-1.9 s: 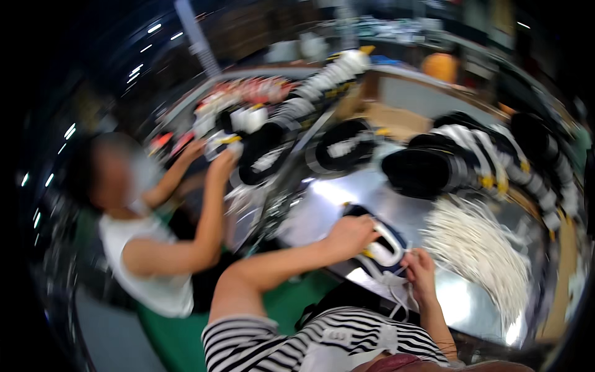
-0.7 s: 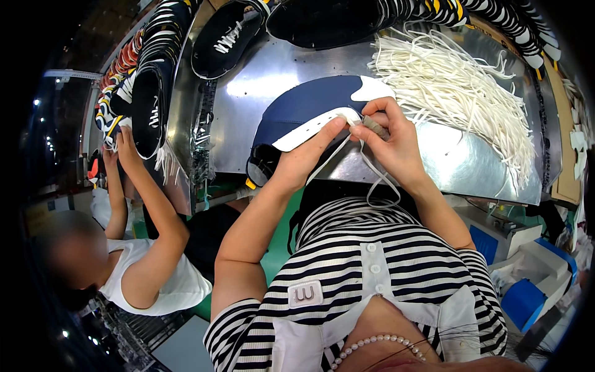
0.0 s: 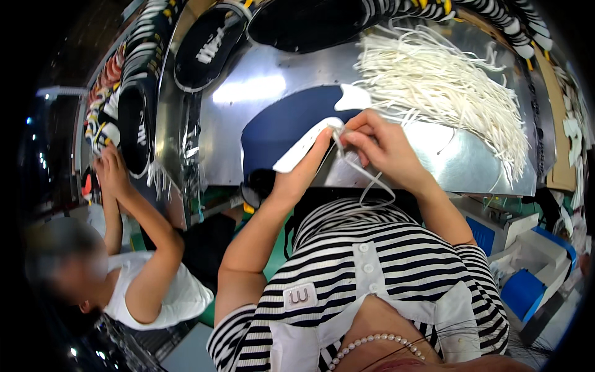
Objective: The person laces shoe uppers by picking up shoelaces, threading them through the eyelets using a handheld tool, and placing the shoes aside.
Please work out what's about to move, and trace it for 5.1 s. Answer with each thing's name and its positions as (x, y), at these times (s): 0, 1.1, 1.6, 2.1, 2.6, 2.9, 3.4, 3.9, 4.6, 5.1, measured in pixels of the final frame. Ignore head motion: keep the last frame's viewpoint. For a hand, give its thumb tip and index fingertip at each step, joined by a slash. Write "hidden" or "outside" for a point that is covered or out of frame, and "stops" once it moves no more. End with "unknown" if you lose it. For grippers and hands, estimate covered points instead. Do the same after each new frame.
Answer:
navy and white shoe upper: (293, 130) (304, 117) (281, 82) (305, 134) (305, 131) (306, 135) (316, 135) (314, 132) (293, 137) (301, 132)
white shoelace: (364, 175) (333, 151) (316, 134) (362, 166) (347, 149) (337, 142) (343, 152) (334, 130) (334, 178) (329, 175)
gray-handled lacing hook tool: (358, 136) (383, 87) (383, 110) (382, 138) (350, 115) (364, 127) (356, 146) (359, 132) (364, 112) (369, 119)
left hand: (327, 133)/(329, 127) (322, 155)/(318, 133) (277, 122)/(269, 104) (319, 157)/(314, 144) (337, 137)/(328, 133) (332, 134)/(320, 137) (332, 134)/(322, 137) (326, 152)/(334, 142) (327, 150)/(327, 155) (303, 141)/(302, 139)
right hand: (348, 137)/(349, 134) (364, 85)/(366, 79) (344, 206)/(358, 205) (360, 147)/(356, 140) (335, 120)/(335, 111) (350, 127)/(353, 119) (353, 146)/(355, 143) (346, 149)/(348, 140) (345, 124)/(358, 107) (350, 125)/(360, 115)

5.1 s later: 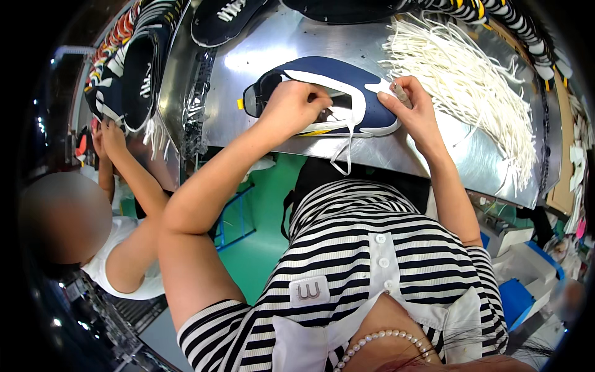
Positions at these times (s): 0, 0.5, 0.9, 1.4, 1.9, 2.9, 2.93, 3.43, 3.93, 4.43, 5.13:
navy and white shoe upper: (325, 93) (368, 101) (369, 104) (346, 103) (341, 100) (349, 101) (351, 101) (342, 106) (345, 102) (354, 103) (343, 105)
white shoelace: (348, 144) (276, 95) (384, 114) (381, 124) (379, 131) (376, 129) (379, 130) (372, 93) (378, 126) (371, 112) (375, 138)
gray-handled lacing hook tool: (401, 94) (437, 110) (440, 107) (402, 99) (386, 105) (400, 87) (400, 88) (400, 91) (401, 96) (382, 132) (359, 133)
left hand: (327, 102)/(325, 102) (161, 90)/(159, 90) (362, 83)/(363, 77) (351, 95)/(345, 112) (364, 103)/(358, 103) (356, 100)/(350, 114) (358, 103)/(353, 110) (304, 101)/(310, 93) (352, 130)/(348, 122) (356, 128)/(344, 117) (358, 142)/(354, 136)
right hand: (380, 95)/(390, 89) (422, 108)/(425, 108) (426, 99)/(427, 95) (382, 101)/(385, 88) (374, 110)/(381, 95) (393, 88)/(391, 85) (391, 87)/(387, 84) (376, 81)/(379, 78) (396, 93)/(392, 86) (381, 135)/(381, 130) (374, 122)/(370, 114)

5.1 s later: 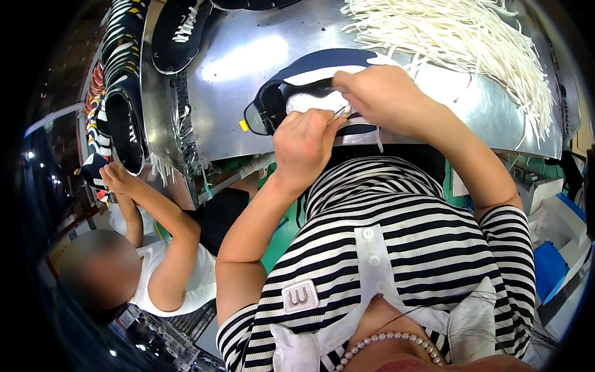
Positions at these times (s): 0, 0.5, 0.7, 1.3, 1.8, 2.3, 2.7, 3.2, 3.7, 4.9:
navy and white shoe upper: (311, 88) (329, 89) (314, 96) (313, 90) (310, 76) (325, 81) (324, 76) (316, 73) (312, 57) (314, 74)
white shoelace: (358, 113) (355, 89) (347, 95) (344, 101) (333, 104) (355, 86) (351, 81) (347, 96) (352, 78) (340, 67)
gray-handled lacing hook tool: (340, 112) (370, 22) (345, 61) (360, 84) (316, 77) (390, 70) (383, 104) (383, 99) (383, 94) (384, 100)
left hand: (342, 122)/(331, 118) (344, 124)/(322, 101) (333, 97)/(297, 72) (320, 91)/(302, 79) (321, 95)/(308, 76) (312, 78)/(294, 65) (343, 107)/(332, 87) (330, 88)/(317, 75) (340, 95)/(326, 82) (345, 92)/(326, 87)
right hand: (352, 96)/(347, 88) (353, 28)/(342, 18) (327, 72)/(325, 69) (347, 85)/(351, 76) (323, 81)/(330, 68) (375, 71)/(381, 66) (359, 113)/(365, 107) (369, 182)/(380, 176) (355, 110)/(357, 113) (370, 100)/(374, 93)

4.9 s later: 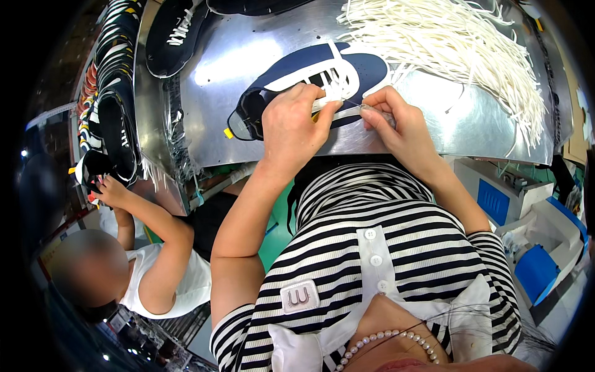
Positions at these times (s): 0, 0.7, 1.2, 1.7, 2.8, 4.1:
navy and white shoe upper: (309, 86) (306, 97) (296, 104) (315, 97) (298, 115) (308, 105)
white shoelace: (335, 79) (343, 109) (331, 122) (351, 102) (328, 112) (328, 105)
gray-handled lacing hook tool: (377, 113) (349, 102) (331, 95) hidden (334, 79) (376, 76)
left hand: (338, 104)/(320, 99) (328, 123)/(322, 117) (324, 129)/(322, 125) (330, 131)/(324, 121) (319, 106)/(296, 90) (310, 104)/(294, 81)
right hand: (363, 112)/(368, 105) (361, 112)/(363, 105) (340, 108)/(334, 94) outside (319, 93)/(315, 85) (347, 84)/(347, 70)

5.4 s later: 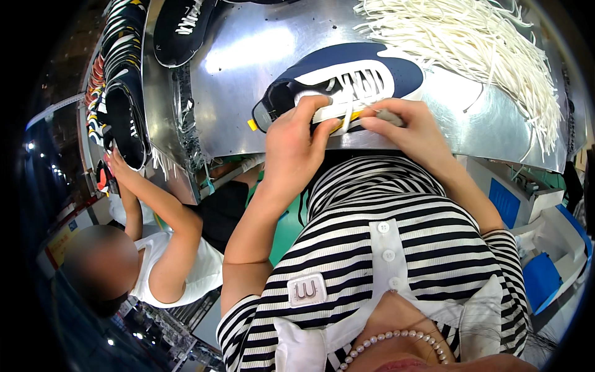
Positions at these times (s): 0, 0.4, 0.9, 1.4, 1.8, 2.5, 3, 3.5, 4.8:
navy and white shoe upper: (335, 86) (333, 86) (335, 83) (336, 82) (334, 92) (287, 73) (191, 18) (192, 3) (192, 3)
white shoelace: (353, 93) (352, 88) (357, 82) (354, 81) (357, 87) (319, 66) (190, 28) (192, 12) (192, 12)
gray-handled lacing hook tool: (388, 116) (381, 99) (379, 111) (386, 76) (390, 50) (395, 52) (391, 57) (326, 96) hidden
left hand: (335, 121)/(321, 97) (339, 115)/(329, 100) (347, 108)/(331, 97) (350, 115)/(344, 100) (349, 127)/(335, 122) (220, 112)/(224, 81) outside (360, 210)/(345, 165) unknown
right hand: (367, 120)/(366, 118) (356, 103)/(356, 101) (373, 114)/(379, 109) (364, 108)/(369, 108) (384, 56)/(381, 45) (394, 39)/(386, 31) (379, 56)/(371, 49) (265, 138)/(261, 133) unknown

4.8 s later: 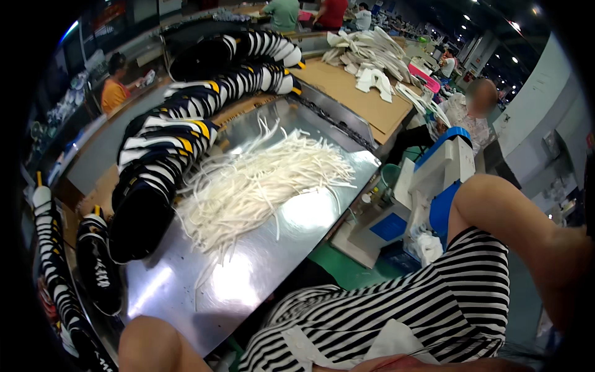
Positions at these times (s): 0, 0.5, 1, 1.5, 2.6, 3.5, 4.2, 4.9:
gray-handled lacing hook tool: hidden hidden hidden hidden (175, 207) (209, 237) (208, 271) (223, 285)
navy and white shoe upper: (141, 223) (141, 223) (141, 223) (141, 223) (181, 312) (181, 305) (191, 295) (191, 298)
white shoelace: hidden hidden hidden hidden hidden (235, 267) (207, 287) (218, 299)

